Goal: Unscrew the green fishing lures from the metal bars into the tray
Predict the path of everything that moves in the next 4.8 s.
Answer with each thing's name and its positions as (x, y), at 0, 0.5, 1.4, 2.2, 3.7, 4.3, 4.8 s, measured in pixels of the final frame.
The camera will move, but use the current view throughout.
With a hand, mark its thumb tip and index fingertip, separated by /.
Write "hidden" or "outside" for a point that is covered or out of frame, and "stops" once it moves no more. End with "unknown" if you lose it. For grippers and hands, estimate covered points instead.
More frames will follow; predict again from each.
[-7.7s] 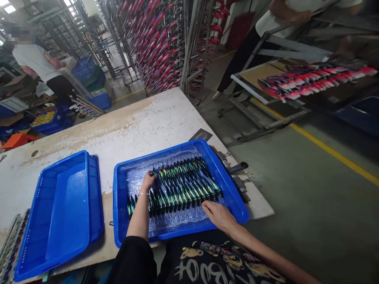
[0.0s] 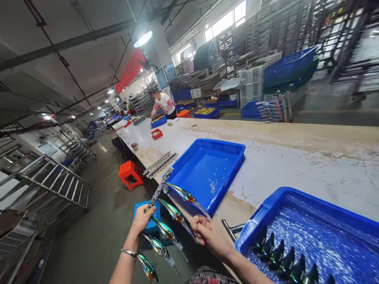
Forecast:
metal bar with five green lures: (151, 204) (166, 164) (175, 149) (184, 147) (188, 149) (183, 147) (184, 147)
left hand: (155, 205)/(149, 214) (169, 167)/(166, 174) (179, 149)/(176, 154) (187, 147)/(181, 152) (191, 148)/(186, 153) (187, 146)/(183, 152) (187, 145)/(184, 150)
right hand: (191, 223)/(196, 226) (182, 191)/(186, 194) (188, 166)/(192, 170) (189, 173)/(191, 174) (191, 175)/(195, 177) (202, 179)/(206, 179) (193, 183)/(193, 184)

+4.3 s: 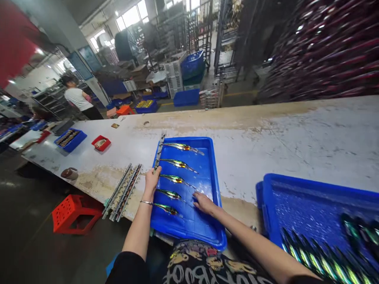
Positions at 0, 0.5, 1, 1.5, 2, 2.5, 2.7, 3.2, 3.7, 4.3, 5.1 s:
metal bar with five green lures: (156, 168) (156, 167) (157, 166) (148, 167) (149, 173) (140, 179) (133, 186) (128, 192) (144, 195) (147, 193) (149, 187)
L-shaped metal socket wrench: (251, 233) (251, 233) (251, 233) (251, 233) (251, 233) (251, 232) (251, 232) (238, 218) (173, 203) (173, 194) (175, 189)
left hand: (161, 167)/(157, 176) (162, 166)/(159, 174) (162, 165)/(159, 173) (155, 167)/(153, 171) (157, 172)/(153, 172) (148, 185)/(146, 185) (143, 191)/(141, 192) (134, 198)/(133, 201) (146, 203)/(147, 207) (147, 203)/(149, 206) (150, 196)/(151, 200)
right hand: (192, 201)/(196, 200) (186, 216)/(186, 216) (189, 222)/(185, 222) (198, 200)/(197, 197) (239, 230)/(237, 224) unknown

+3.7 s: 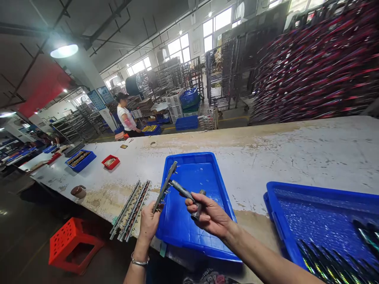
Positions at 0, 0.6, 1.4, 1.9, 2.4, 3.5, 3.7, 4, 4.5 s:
metal bar with five green lures: (159, 200) (162, 197) (163, 193) (169, 196) (175, 198) (184, 183) (182, 184) (179, 187) (183, 184)
L-shaped metal socket wrench: (188, 196) (188, 191) (190, 185) (192, 188) hidden (197, 192) (198, 198) (192, 201) (196, 197)
right hand: (189, 194)/(190, 200) (187, 195)/(183, 184) (190, 189)/(186, 182) (194, 189)/(189, 186) unknown

